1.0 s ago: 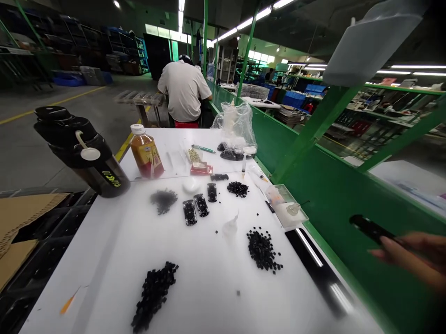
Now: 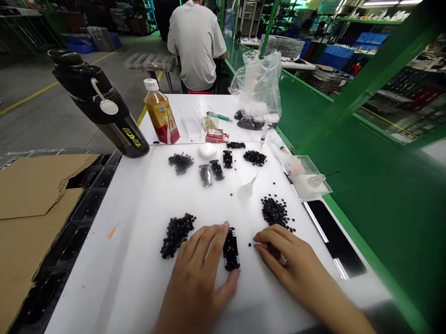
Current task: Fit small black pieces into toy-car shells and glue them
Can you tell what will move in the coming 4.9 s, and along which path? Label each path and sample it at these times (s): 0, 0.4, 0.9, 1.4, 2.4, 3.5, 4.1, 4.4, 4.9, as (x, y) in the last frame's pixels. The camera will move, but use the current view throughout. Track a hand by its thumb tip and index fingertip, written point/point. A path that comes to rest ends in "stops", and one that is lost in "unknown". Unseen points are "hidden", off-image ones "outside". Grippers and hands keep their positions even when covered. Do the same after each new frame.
black toy-car shell: (231, 249) (229, 248) (228, 248) (228, 248) (227, 248) (221, 251) stops
small black plastic piece: (249, 245) (250, 248) (246, 240) (246, 239) (245, 235) (244, 238) (234, 264) (229, 265) hidden
left hand: (227, 259)/(228, 225) (230, 265)/(229, 230) (228, 266)/(229, 232) (228, 266)/(230, 234) (228, 269)/(231, 235) (209, 257)/(214, 242) (206, 262)/(222, 237) stops
right hand: (262, 245)/(253, 247) (258, 249)/(249, 249) (256, 241)/(248, 242) (257, 242)/(246, 240) (251, 238)/(247, 239) (249, 241)/(250, 245) (246, 269)/(234, 268) (245, 269)/(232, 269) (251, 287)/(230, 269)

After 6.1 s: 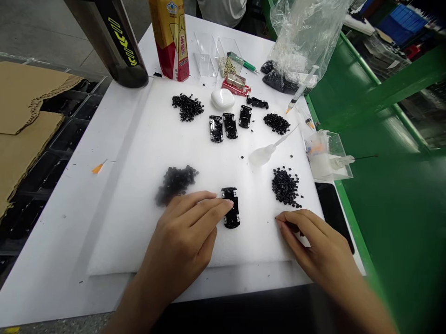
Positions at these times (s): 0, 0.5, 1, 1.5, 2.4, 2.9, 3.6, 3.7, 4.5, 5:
small black plastic piece: (276, 218) (278, 215) (244, 224) (242, 223) (240, 224) (239, 225) hidden hidden hidden hidden
left hand: (209, 216)/(234, 205) (210, 216)/(233, 205) (211, 216)/(233, 205) (209, 216)/(229, 190) (210, 216)/(229, 192) (211, 224)/(230, 210) (213, 241)/(232, 228) (209, 237)/(232, 226) (207, 237)/(233, 225) (205, 227)/(227, 206)
right hand: (286, 227)/(280, 221) (284, 221)/(283, 221) (256, 230)/(249, 229) (253, 230)/(243, 229) (250, 229)/(239, 224) (255, 237)/(242, 226) (250, 238)/(239, 223) (250, 239)/(240, 223) (250, 237)/(244, 224) (241, 232)/(244, 224)

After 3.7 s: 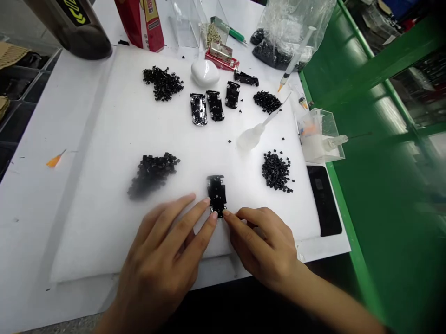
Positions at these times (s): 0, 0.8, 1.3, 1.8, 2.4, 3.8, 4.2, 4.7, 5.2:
black toy-car shell: (217, 195) (215, 200) (212, 202) (211, 200) (211, 199) (213, 199) (197, 204) (195, 201) (205, 201)
small black plastic piece: hidden hidden hidden (218, 204) (241, 210) (241, 208) (218, 219) hidden hidden
left hand: (192, 231)/(217, 217) (189, 231)/(217, 216) (186, 221)/(209, 196) (190, 221)/(203, 201) (192, 223)/(204, 203) (193, 226)/(207, 219) (180, 226)/(176, 191) (182, 228)/(182, 195) (193, 230)/(204, 216)
right hand: (238, 229)/(225, 214) (237, 227)/(229, 215) (228, 222)/(229, 214) (228, 208)/(222, 210) (250, 211)/(245, 212) (248, 213)/(247, 214) (228, 226)/(216, 220) (227, 230)/(209, 217) (234, 226)/(223, 217)

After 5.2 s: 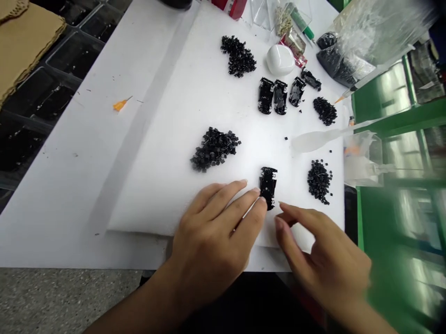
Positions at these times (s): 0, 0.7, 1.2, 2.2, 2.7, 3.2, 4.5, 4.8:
black toy-car shell: (268, 187) (274, 183) (272, 183) (278, 194) (268, 200) (269, 197) stops
white glue bottle with long nozzle: (309, 142) (309, 142) (309, 142) (309, 142) (350, 200) hidden (345, 207) (345, 207)
left hand: (250, 213)/(266, 202) (250, 214)/(272, 210) (247, 217)/(270, 210) (259, 198)/(306, 182) (259, 210)/(279, 189) (256, 207)/(272, 200) (256, 202)/(268, 197) (256, 201)/(268, 197)
right hand: (283, 220)/(282, 208) (264, 207)/(282, 208) (266, 212)/(288, 208) (320, 154)/(364, 132) (385, 153)/(349, 159) unknown

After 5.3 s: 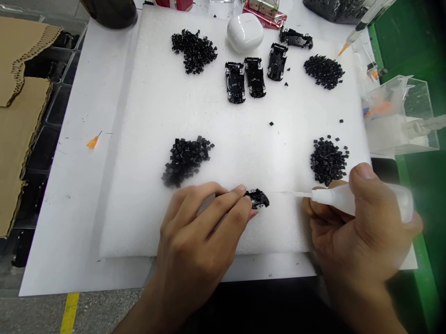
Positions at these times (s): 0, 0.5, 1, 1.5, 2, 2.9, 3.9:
black toy-car shell: (253, 199) (242, 207) (246, 208) (245, 209) (245, 208) (236, 205) (248, 201)
white glue bottle with long nozzle: (357, 200) (355, 203) (353, 206) (351, 206) (360, 204) (316, 116) (316, 116)
left hand: (240, 209)/(251, 203) (237, 215)/(250, 219) (234, 218)/(251, 219) (234, 218)/(251, 220) (235, 218)/(251, 219) (244, 226)/(266, 216) (241, 210)/(251, 202)

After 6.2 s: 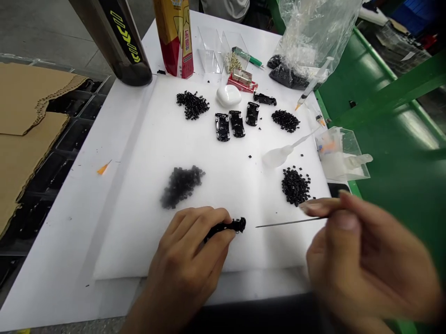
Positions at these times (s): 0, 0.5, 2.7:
thin metal rod: (293, 222) (266, 220) (404, 150)
left hand: (223, 232)/(237, 236) (224, 234)/(236, 237) (225, 235)/(247, 228)
right hand: (314, 220)/(318, 193) (289, 208)/(287, 191) (363, 184)/(372, 164)

